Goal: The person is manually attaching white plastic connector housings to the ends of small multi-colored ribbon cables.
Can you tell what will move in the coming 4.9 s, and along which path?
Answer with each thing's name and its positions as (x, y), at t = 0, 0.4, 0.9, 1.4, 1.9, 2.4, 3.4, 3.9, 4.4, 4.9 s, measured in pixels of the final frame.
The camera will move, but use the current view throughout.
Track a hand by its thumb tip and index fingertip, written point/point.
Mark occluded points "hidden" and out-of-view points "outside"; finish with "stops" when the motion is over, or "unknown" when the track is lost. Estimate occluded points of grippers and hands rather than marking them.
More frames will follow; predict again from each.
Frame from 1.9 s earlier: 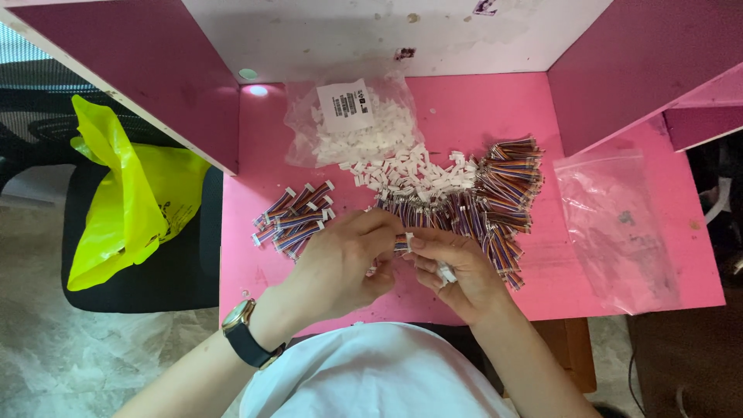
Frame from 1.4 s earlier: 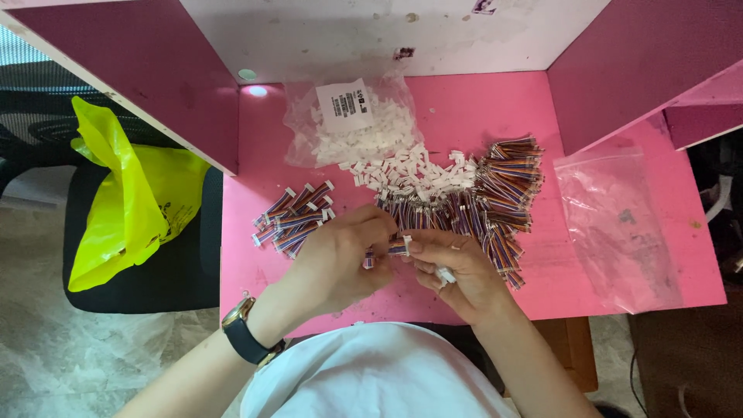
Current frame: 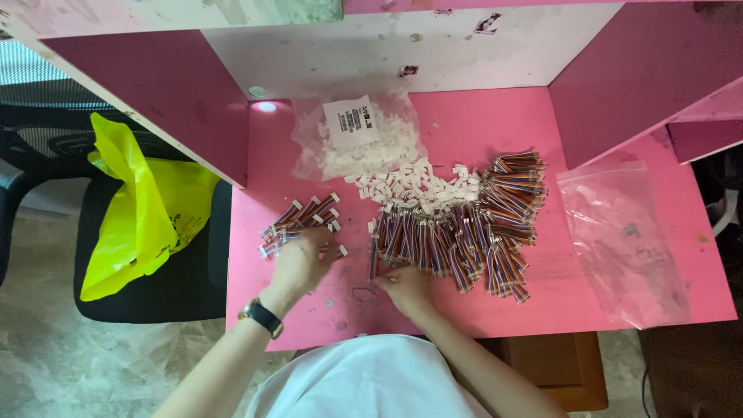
multicolored ribbon cable: (374, 258) (375, 257) (377, 221) (382, 236) (390, 252) (386, 245) (371, 266) (364, 272) stops
handful of white connector housings: hidden hidden (415, 259) (422, 256) (430, 252) (440, 248) (441, 276) (449, 275) stops
white connector housing: hidden hidden hidden hidden hidden (406, 215) (405, 251) (409, 259) stops
left hand: (336, 250)/(336, 249) (364, 275)/(359, 280) (379, 219)/(378, 224) (386, 210)/(397, 212) (410, 222)/(414, 233) (398, 226)/(408, 227) (391, 262)/(398, 265) (394, 266)/(395, 274) stops
right hand: (377, 280)/(381, 285) (375, 279)/(381, 288) (390, 234)/(383, 245) (401, 247)/(410, 267) (419, 211)/(413, 216) (423, 206)/(404, 209) (413, 261)/(403, 251) (420, 261)/(410, 252) stops

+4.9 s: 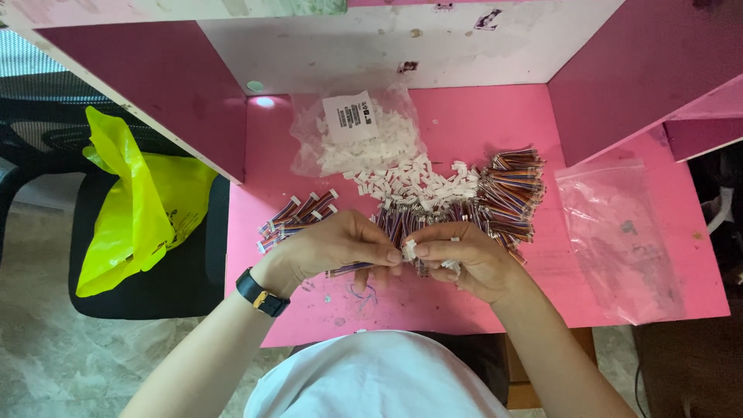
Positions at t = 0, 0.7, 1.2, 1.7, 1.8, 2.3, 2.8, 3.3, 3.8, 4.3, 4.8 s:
multicolored ribbon cable: (365, 264) (373, 251) (373, 255) (375, 261) (377, 261) (373, 256) (368, 249) (334, 249) (316, 260) (316, 260) hidden
multicolored ribbon cable: hidden hidden hidden hidden hidden hidden hidden hidden (424, 244) (401, 234) (393, 252)
handful of white connector housings: (450, 266) (446, 244) (450, 263) (451, 267) (449, 268) (436, 251) (429, 248) hidden hidden hidden hidden
white connector housing: (409, 250) (406, 240) (409, 239) (410, 242) (408, 243) (399, 248) (392, 241) (366, 244) (341, 246) hidden hidden
left hand: (396, 258)/(397, 266) (395, 249)/(394, 257) (394, 234)/(395, 245) (394, 245)/(400, 256) (394, 243)/(397, 259) (386, 255)/(390, 268) (377, 247)/(380, 262) (370, 240)/(370, 224) (427, 246)/(438, 249) (406, 218)/(415, 222) (417, 237)/(413, 248)
right hand: (420, 254)/(411, 240) (412, 252)/(406, 239) (416, 244)/(410, 235) (420, 248)/(411, 239) (414, 247)/(410, 241) (403, 259)/(398, 246) (395, 252)/(390, 239) (415, 270)/(438, 269) (442, 256)/(440, 270) (408, 265)/(409, 284) (416, 212)/(413, 220)

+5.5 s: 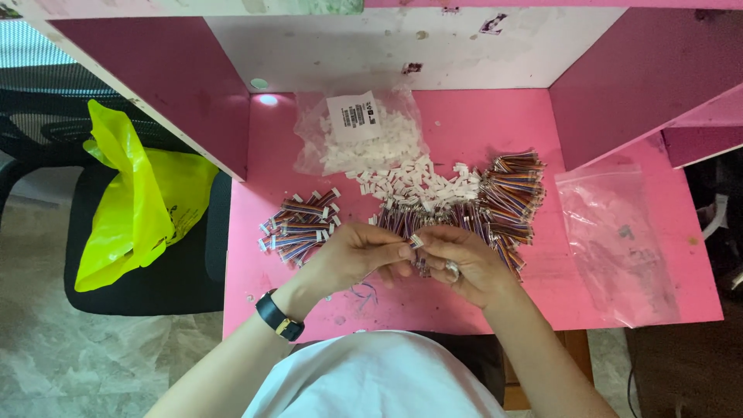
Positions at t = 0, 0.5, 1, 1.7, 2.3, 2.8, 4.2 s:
multicolored ribbon cable: (385, 258) (387, 261) (374, 269) (374, 267) (382, 256) (389, 261) (388, 246)
handful of white connector housings: (452, 268) (455, 272) (460, 271) (460, 271) (446, 248) (446, 256) (435, 270)
left hand: (403, 252)/(411, 253) (411, 264)/(419, 264) (401, 260)/(406, 263) (401, 262)/(404, 266) (404, 256)/(402, 262) (405, 250)/(403, 264) (397, 250)/(393, 252)
right hand: (430, 245)/(417, 237) (428, 255)/(408, 238) (429, 257)/(412, 240) (430, 260)/(414, 241) (417, 257)/(411, 243) (416, 255)/(413, 243) (409, 249)/(405, 237)

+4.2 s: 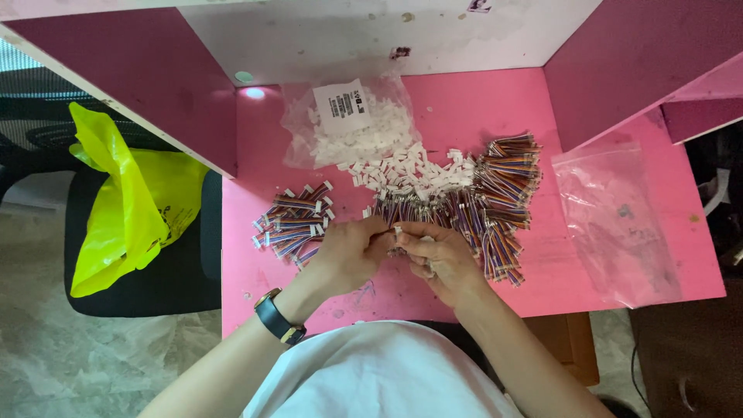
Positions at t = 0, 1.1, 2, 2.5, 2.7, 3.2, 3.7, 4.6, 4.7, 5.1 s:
multicolored ribbon cable: (376, 238) (371, 246) (315, 252) (315, 252) (315, 252) (315, 252) hidden hidden hidden hidden
multicolored ribbon cable: hidden hidden (429, 232) (418, 213) (404, 219) (403, 255) (401, 264) (378, 265) stops
handful of white connector housings: (427, 260) (424, 252) hidden hidden hidden hidden (454, 259) (449, 265) (447, 267) (448, 271)
white connector housing: (398, 231) (392, 246) (335, 239) (335, 239) (335, 239) hidden hidden hidden hidden hidden
left hand: (388, 241)/(385, 244) (380, 248)/(381, 249) (426, 259)/(420, 266) (412, 237)/(408, 235) (414, 238)/(408, 249) (415, 244)/(420, 252) (426, 250)/(419, 265) (396, 248)/(402, 254) (396, 251)/(403, 255) (395, 254)/(403, 256)
right hand: (400, 240)/(396, 228) (395, 252)/(395, 242) (432, 243)/(442, 260) (419, 243)/(413, 241) (411, 250)/(408, 251) (430, 222)/(418, 231) (422, 222)/(410, 228) (419, 246)/(405, 232) (418, 246)/(407, 232) (419, 253)/(405, 231)

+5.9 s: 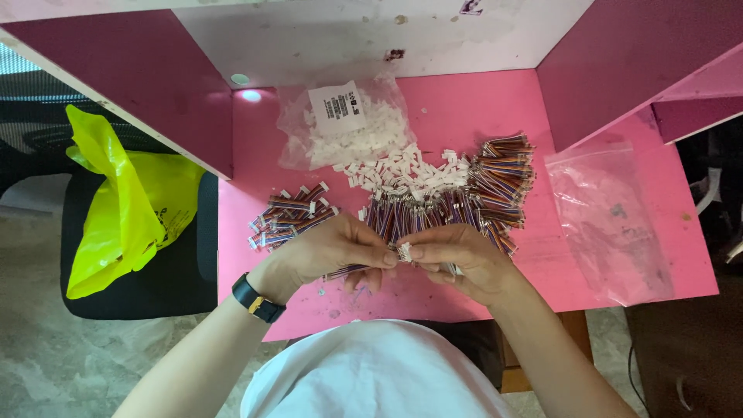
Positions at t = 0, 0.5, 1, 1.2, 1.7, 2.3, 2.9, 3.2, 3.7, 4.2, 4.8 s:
multicolored ribbon cable: (360, 266) (358, 266) (360, 265) (367, 257) (374, 247) (373, 244) (378, 235) (390, 232) (390, 232) (396, 237) (332, 238)
handful of white connector housings: (454, 269) (453, 272) (450, 272) (441, 247) (439, 246) (433, 244) (436, 241) (443, 257) (435, 262) (449, 266) (451, 272)
white connector housing: (405, 252) (403, 252) (400, 255) (402, 248) (404, 240) (401, 239) (402, 235) (409, 226) (406, 227) (413, 233) (377, 234)
left hand: (391, 262)/(390, 270) (389, 259)/(390, 267) (388, 263)/(393, 263) (390, 256)/(393, 257) (387, 252)/(387, 268) (382, 247)/(393, 251) (382, 242)/(386, 248) (396, 231)/(398, 225) (398, 231)/(391, 216) (404, 240)/(397, 229) (364, 235)/(365, 226)
right hand: (419, 257)/(406, 243) (418, 261)/(408, 245) (415, 261)/(404, 249) (412, 257)/(404, 245) (406, 250)/(405, 238) (402, 250)/(400, 236) (403, 244)/(402, 231) (413, 232)/(408, 224) (409, 232)/(406, 224) (416, 234)/(413, 229) (438, 250)/(455, 251)

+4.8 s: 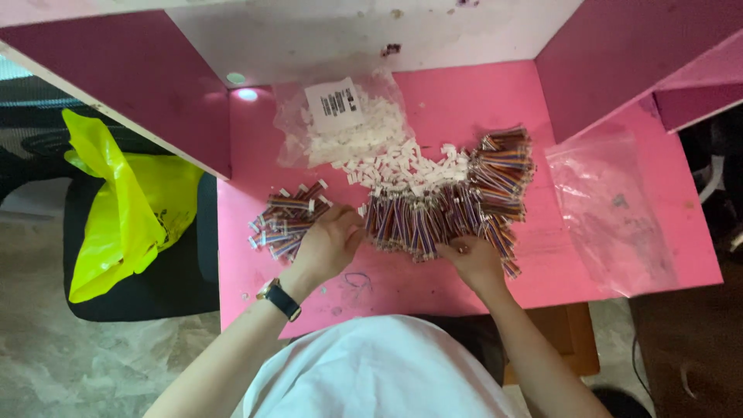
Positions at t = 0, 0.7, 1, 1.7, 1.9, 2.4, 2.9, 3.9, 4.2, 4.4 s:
multicolored ribbon cable: (329, 238) (305, 250) (305, 250) (305, 250) (305, 250) (305, 250) hidden hidden hidden hidden
multicolored ribbon cable: (442, 229) (409, 229) (398, 231) (396, 257) (376, 246) (375, 267) (374, 254) (368, 252) (366, 253) (372, 246)
handful of white connector housings: (448, 269) (450, 275) (447, 267) (439, 248) (437, 242) (435, 269) (446, 259) (451, 260) (454, 261) (440, 239)
white connector housing: (372, 233) (330, 235) (330, 235) (330, 235) hidden hidden hidden hidden hidden hidden
white connector housing: hidden hidden hidden hidden (402, 206) (406, 243) (407, 239) stops
left hand: (361, 234)/(362, 226) (411, 229)/(403, 242) (410, 208)/(414, 220) (412, 237)/(418, 249) (394, 220)/(403, 219) (392, 255)/(401, 253) (392, 252)/(402, 249) (390, 250)/(395, 252) stops
right hand: (436, 248)/(453, 248) (431, 243)/(419, 262) (400, 254)/(402, 273) (422, 214)/(416, 217) (423, 202)/(405, 199) (410, 251)/(399, 232) (416, 243)/(401, 230) (421, 244)/(406, 227) (422, 245)/(409, 230) (408, 245)/(402, 235)

